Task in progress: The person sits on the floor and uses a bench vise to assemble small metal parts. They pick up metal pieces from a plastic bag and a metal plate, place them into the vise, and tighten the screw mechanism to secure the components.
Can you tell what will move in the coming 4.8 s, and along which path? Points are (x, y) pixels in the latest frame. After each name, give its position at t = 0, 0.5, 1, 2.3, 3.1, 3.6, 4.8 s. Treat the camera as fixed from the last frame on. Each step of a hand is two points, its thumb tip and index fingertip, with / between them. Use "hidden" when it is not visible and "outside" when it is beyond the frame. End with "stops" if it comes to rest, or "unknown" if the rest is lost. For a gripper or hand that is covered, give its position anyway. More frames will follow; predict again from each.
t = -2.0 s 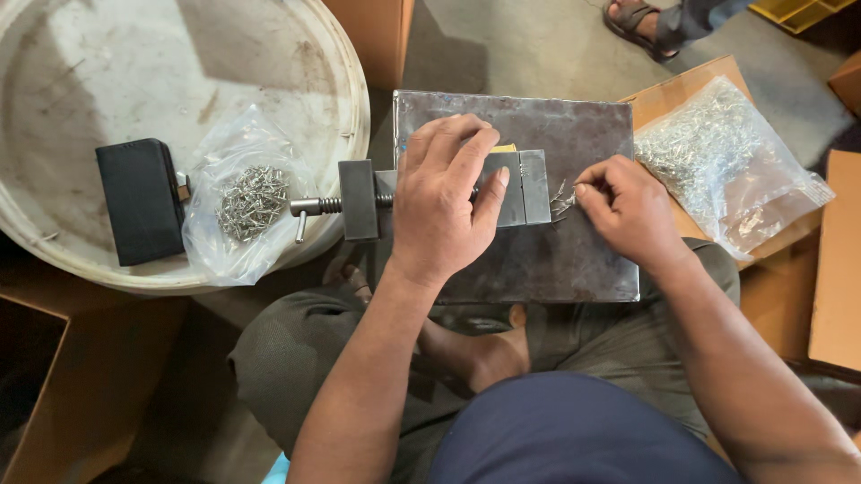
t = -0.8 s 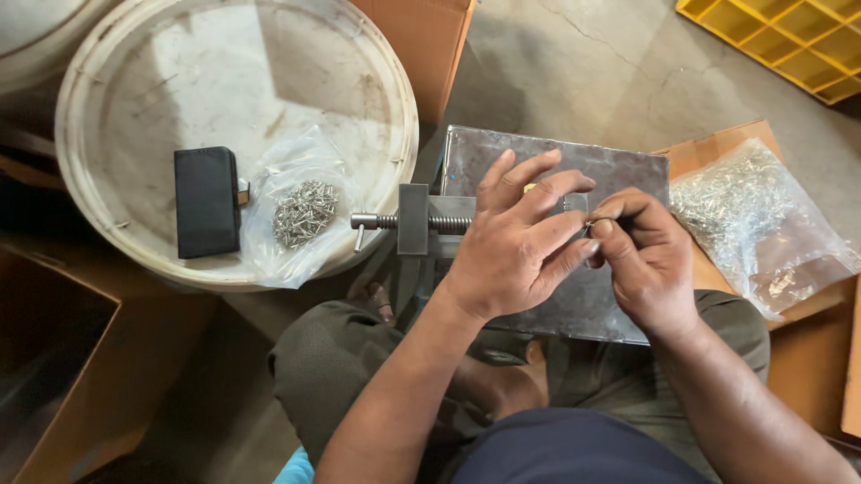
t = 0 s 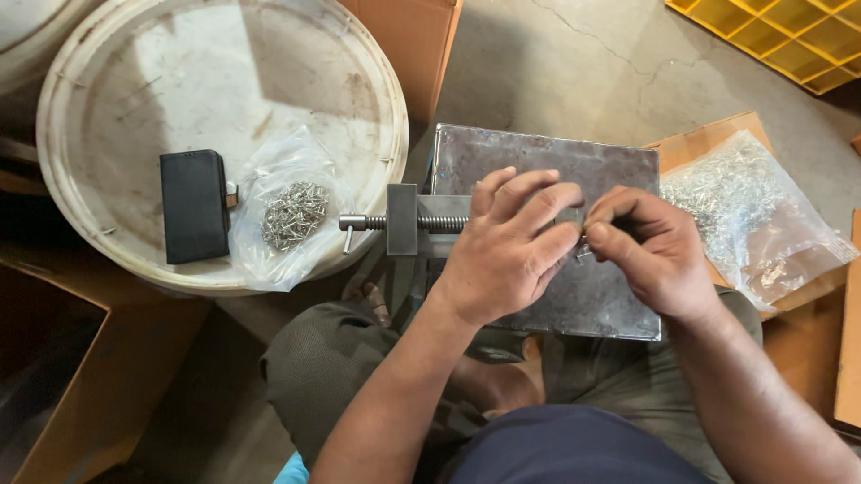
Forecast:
small metal pin: (584, 235) (588, 226) (573, 230) (553, 204) (553, 204) hidden hidden
left hand: (568, 244)/(565, 236) (581, 235)/(578, 220) (574, 234)/(561, 240) (553, 224)/(539, 229) (553, 234)/(536, 237) (542, 215)/(538, 188) (536, 218)/(534, 189)
right hand: (593, 232)/(593, 231) (618, 220)/(597, 226) (589, 242)/(592, 233) (585, 209)/(584, 180) (569, 230)/(570, 220) (573, 202)/(574, 192) (600, 234)/(599, 223)

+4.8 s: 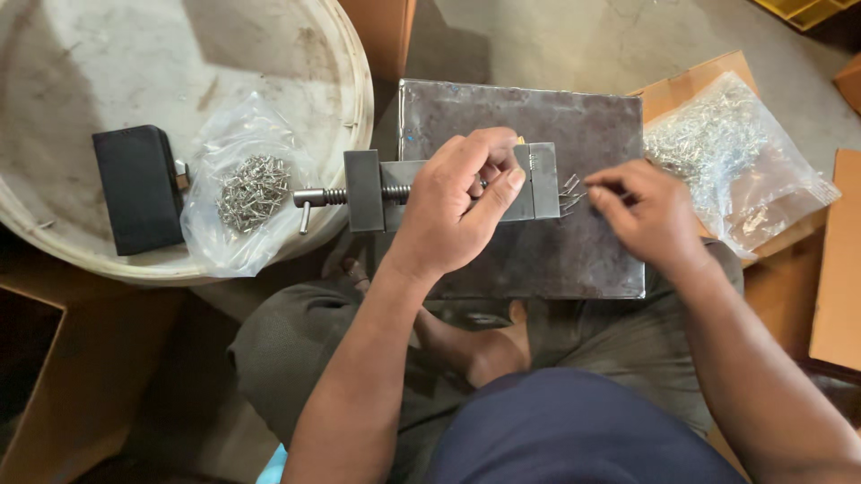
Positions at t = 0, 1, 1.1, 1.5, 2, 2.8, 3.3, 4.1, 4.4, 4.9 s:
small metal pin: hidden hidden hidden (518, 279) (508, 241) (501, 258) (497, 180) (494, 180) hidden hidden
left hand: (520, 176)/(517, 143) (484, 254)/(472, 234) (509, 268)/(493, 244) (516, 281)/(520, 287) (505, 268)/(513, 252) (495, 261)/(499, 276) (493, 259)/(497, 252) (497, 261)/(500, 250) (491, 263)/(495, 255) (497, 267)/(500, 258)
right hand: (592, 190)/(590, 179) (481, 211)/(480, 199) (497, 240)/(494, 231) (528, 281)/(525, 282) (516, 237)/(511, 238) (511, 266)/(514, 257) (510, 184)/(514, 176) (526, 182)/(526, 169) (545, 227)/(545, 217) (536, 218)/(535, 210)

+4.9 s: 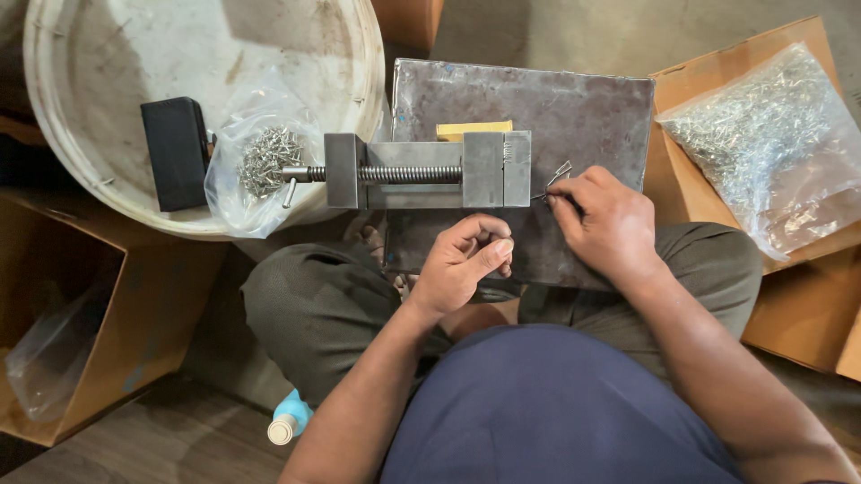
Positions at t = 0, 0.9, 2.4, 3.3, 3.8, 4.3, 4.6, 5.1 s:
small metal pin: (542, 196) (518, 239) (507, 160) hidden hidden hidden hidden hidden
small metal pin: hidden hidden hidden (542, 193) (539, 194) (542, 199) (544, 202) (524, 236)
left hand: (503, 247)/(508, 239) (508, 242)/(514, 253) (518, 251)/(525, 246) (513, 251)/(520, 242) (512, 251)/(518, 243) (514, 251)/(519, 243) (516, 249)/(519, 242) (527, 253)/(526, 248)
right hand: (553, 199)/(553, 192) (532, 239)/(529, 237) (530, 165)/(528, 144) (550, 203)/(554, 191) (551, 208)/(550, 197) (544, 209)/(542, 198) (551, 210)/(552, 202) (539, 230)/(537, 226)

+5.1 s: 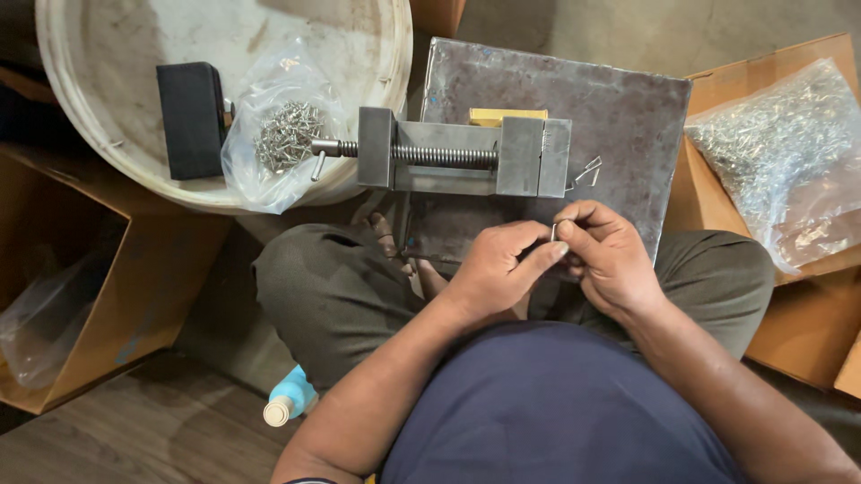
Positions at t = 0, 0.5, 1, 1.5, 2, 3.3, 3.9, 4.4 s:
small metal pin: (553, 231) (554, 237) (559, 150) (553, 149) (552, 143) (547, 144) hidden hidden
left hand: (560, 249)/(558, 244) (549, 244)/(550, 259) (555, 248)/(558, 243) (558, 252)/(561, 239) (558, 253)/(561, 243) (552, 255)/(552, 244) stops
right hand: (567, 226)/(565, 223) (567, 242)/(566, 233) (577, 155)/(581, 144) (567, 155)/(568, 147) (566, 143)/(571, 134) (605, 154)/(606, 142) (586, 214)/(588, 207) (587, 214)/(589, 197)

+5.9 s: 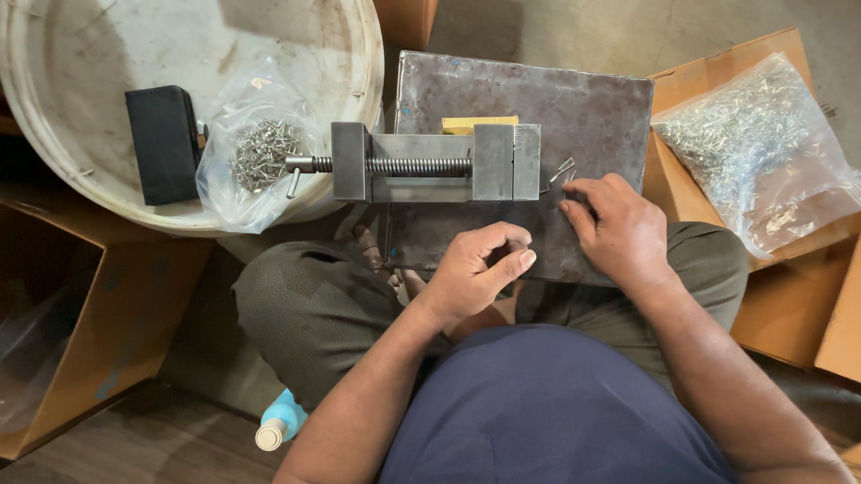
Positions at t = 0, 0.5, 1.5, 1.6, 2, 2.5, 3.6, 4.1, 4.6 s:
small metal pin: hidden (555, 214) (555, 214) (549, 220) (547, 214) (533, 249) (522, 149) (520, 154) hidden
right hand: (562, 204)/(568, 188) (571, 207)/(559, 192) (566, 211)/(569, 202) (556, 214)/(565, 206) (550, 211)/(560, 209) (542, 239)/(551, 237) (537, 149)/(536, 140) (568, 144)/(566, 129) (558, 191)/(565, 183)

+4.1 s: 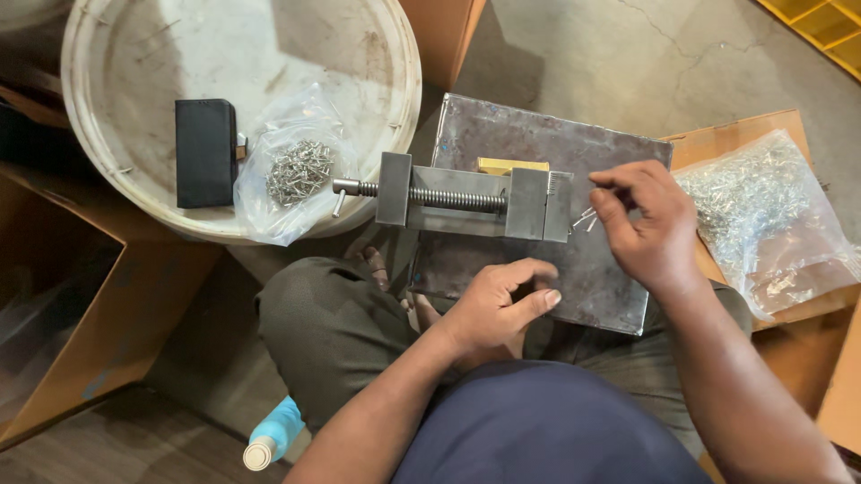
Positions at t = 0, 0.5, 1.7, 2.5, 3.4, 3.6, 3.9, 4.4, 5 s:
small metal pin: (572, 227) (575, 225) (558, 284) (561, 202) (541, 197) hidden hidden hidden hidden
right hand: (597, 189)/(597, 175) (579, 231)/(586, 224) (567, 287)/(569, 279) (571, 203)/(577, 196) (601, 225)/(607, 221) (591, 228)/(601, 224) (592, 231)/(606, 209) (601, 241)/(593, 230) (601, 243)/(607, 241)

